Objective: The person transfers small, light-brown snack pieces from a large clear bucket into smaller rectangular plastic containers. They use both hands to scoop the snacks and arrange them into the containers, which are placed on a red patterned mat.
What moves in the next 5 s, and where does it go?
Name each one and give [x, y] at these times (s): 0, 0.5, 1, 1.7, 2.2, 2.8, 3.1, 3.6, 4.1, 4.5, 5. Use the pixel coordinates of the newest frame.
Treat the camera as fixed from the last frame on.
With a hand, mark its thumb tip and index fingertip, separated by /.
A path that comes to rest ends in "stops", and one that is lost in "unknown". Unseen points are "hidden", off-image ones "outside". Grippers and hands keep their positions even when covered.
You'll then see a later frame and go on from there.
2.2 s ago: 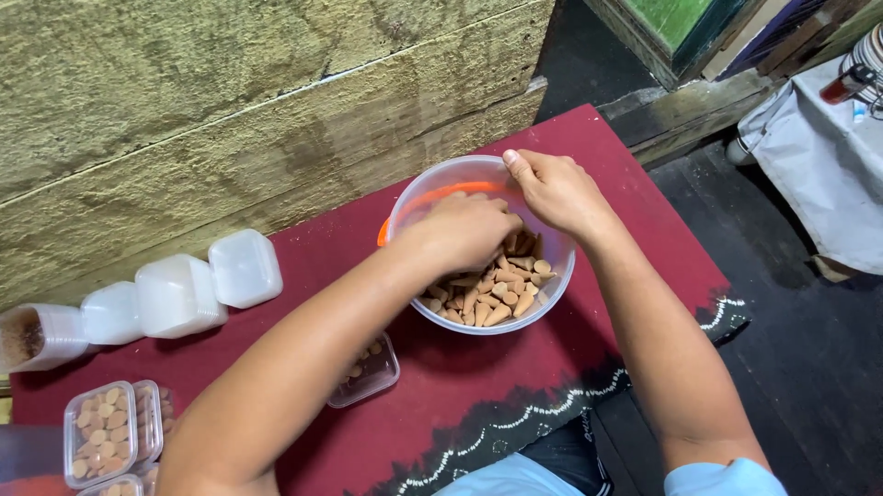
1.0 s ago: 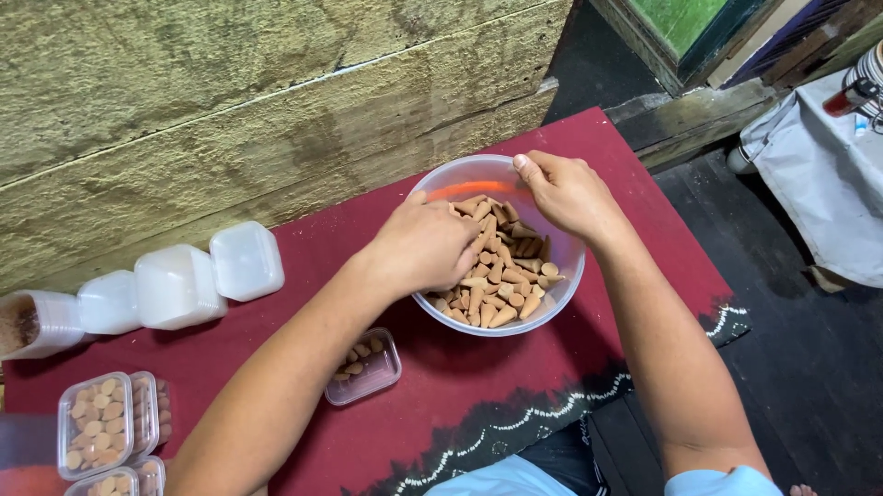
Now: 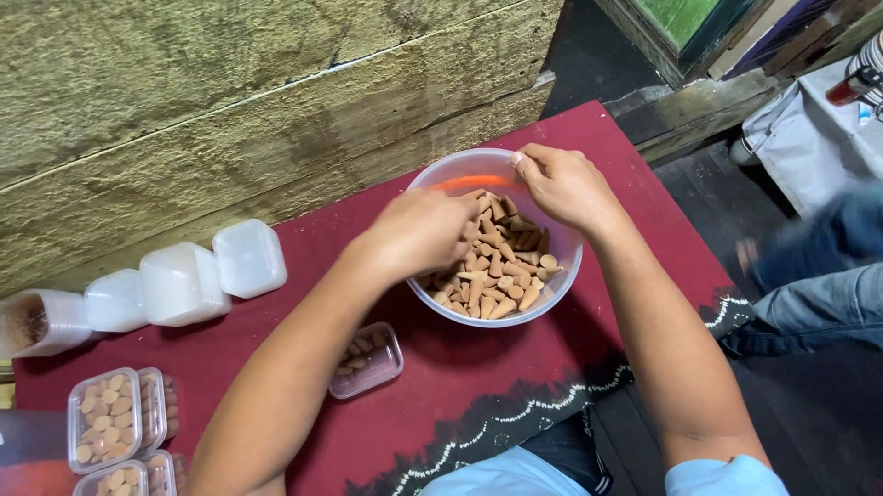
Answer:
light-brown cone piece: hidden [317, 414] [335, 448] [340, 380] hidden hidden hidden hidden hidden hidden hidden
light-brown cone piece: hidden hidden [363, 457] [366, 351] hidden hidden hidden hidden hidden hidden hidden
left hand: [464, 248]/[469, 224] [358, 406]/[353, 394] [363, 475]/[352, 426] [345, 392]/[336, 385] [363, 373]/[357, 370] [361, 372]/[355, 363] [363, 371]/[356, 363] [365, 369]/[357, 357] [363, 371]/[359, 362] [362, 372]/[353, 364] [321, 346]/[316, 357]
right hand: [518, 157]/[510, 170] [449, 392]/[420, 362] [371, 455]/[377, 448] [375, 363]/[378, 359] [381, 359]/[381, 352] [383, 361]/[385, 353] [383, 359]/[384, 351] [383, 358]/[385, 348] [383, 355]/[389, 349] [381, 358]/[385, 349] [454, 381]/[454, 372]

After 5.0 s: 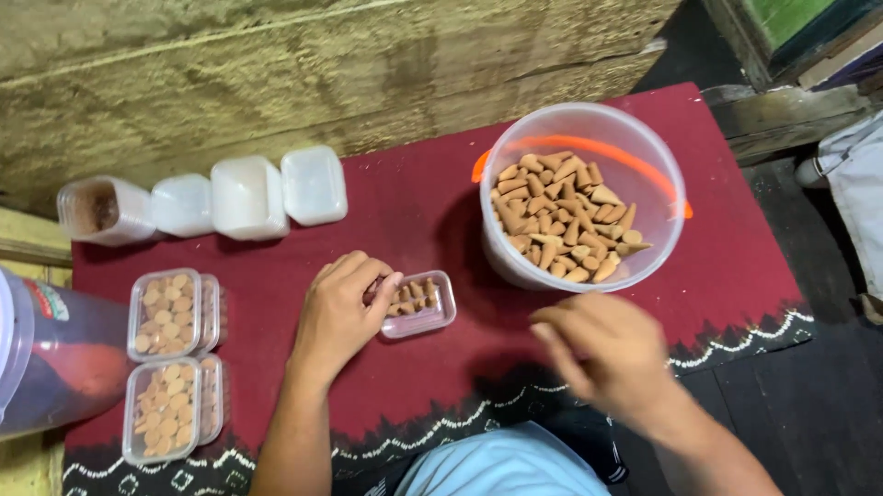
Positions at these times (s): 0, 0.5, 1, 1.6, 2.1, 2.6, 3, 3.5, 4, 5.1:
left hand: [394, 276]/[386, 286] [553, 205]/[555, 186] [543, 243]/[578, 226] [555, 221]/[549, 212] [569, 237]/[566, 236] [572, 148]/[561, 146] [544, 101]/[542, 103] [546, 105]/[537, 107] stops
right hand: [538, 329]/[536, 322] [625, 103]/[616, 91] [619, 104]/[600, 101] [612, 112]/[598, 104] [610, 115]/[601, 104] [638, 103]/[626, 89] [585, 187]/[568, 157] [619, 246]/[597, 217] [561, 197]/[532, 193] [552, 199]/[525, 200]

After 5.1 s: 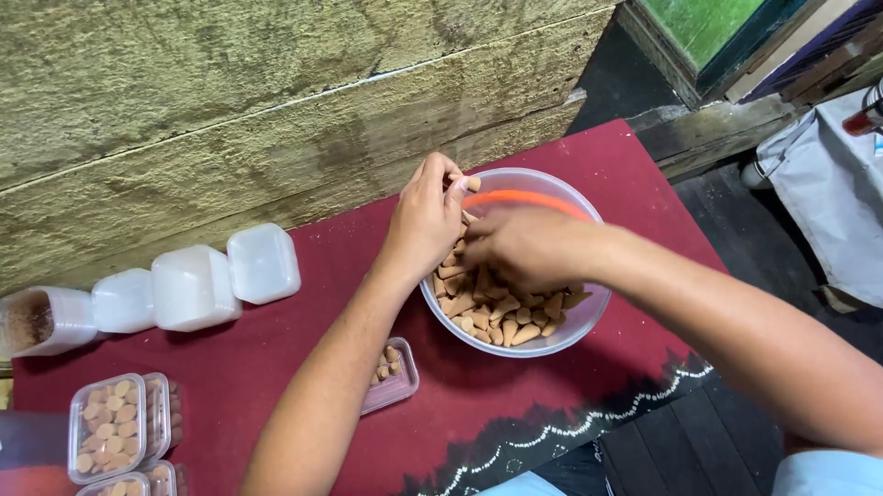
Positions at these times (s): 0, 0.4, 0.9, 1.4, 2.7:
light-brown cone piece: [470, 183] [471, 183] [471, 183] [470, 183] [389, 203]
left hand: [467, 181]/[460, 183] [469, 181]/[460, 182] [466, 180]/[460, 182] [467, 182]/[460, 182] [387, 210]/[385, 199]
right hand: [492, 265]/[466, 269] [543, 272]/[553, 269] [493, 283]/[458, 262] [509, 231]/[513, 248] [576, 233]/[561, 263]

